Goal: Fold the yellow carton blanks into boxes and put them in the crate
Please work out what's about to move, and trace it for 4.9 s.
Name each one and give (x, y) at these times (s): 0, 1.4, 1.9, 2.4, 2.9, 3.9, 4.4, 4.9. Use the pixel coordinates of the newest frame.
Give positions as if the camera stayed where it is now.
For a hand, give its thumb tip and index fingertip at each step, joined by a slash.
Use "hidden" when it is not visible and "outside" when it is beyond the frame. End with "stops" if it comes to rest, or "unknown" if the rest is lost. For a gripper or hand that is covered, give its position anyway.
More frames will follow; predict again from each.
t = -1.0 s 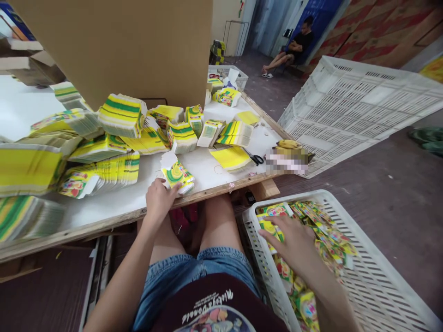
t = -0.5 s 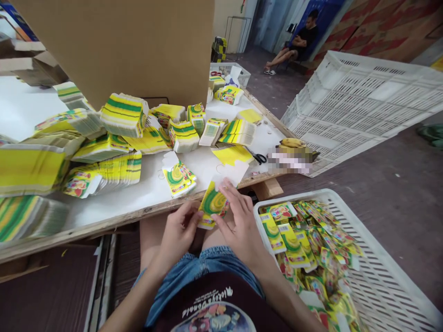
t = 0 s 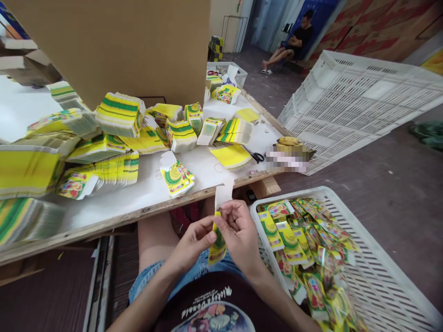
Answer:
yellow carton blank: (218, 236) (224, 236) (225, 236) (237, 239) (269, 224) hidden hidden hidden
yellow carton blank: (176, 177) (176, 177) (176, 177) (176, 177) (176, 175) (207, 226) (217, 222) (223, 231)
left hand: (218, 234)/(228, 223) (222, 233)/(224, 212) (226, 233)/(226, 211) (236, 234)/(234, 214) (170, 184)/(167, 191) (206, 215)/(212, 211) (214, 218)/(209, 198) (222, 224)/(219, 203)
right hand: (217, 217)/(220, 212) (231, 226)/(229, 211) (230, 225)/(231, 213) (242, 216)/(237, 215) (249, 218)/(246, 215) (222, 216)/(225, 202) (226, 211)/(224, 194) (238, 204)/(237, 198)

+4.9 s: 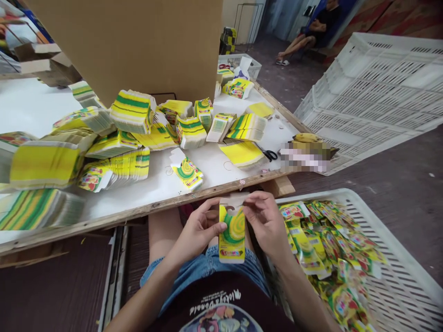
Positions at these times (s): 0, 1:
yellow carton blank: (232, 232) (280, 242)
left hand: (231, 225)/(228, 202) (233, 210)/(232, 197)
right hand: (248, 204)/(248, 198) (273, 223)/(269, 221)

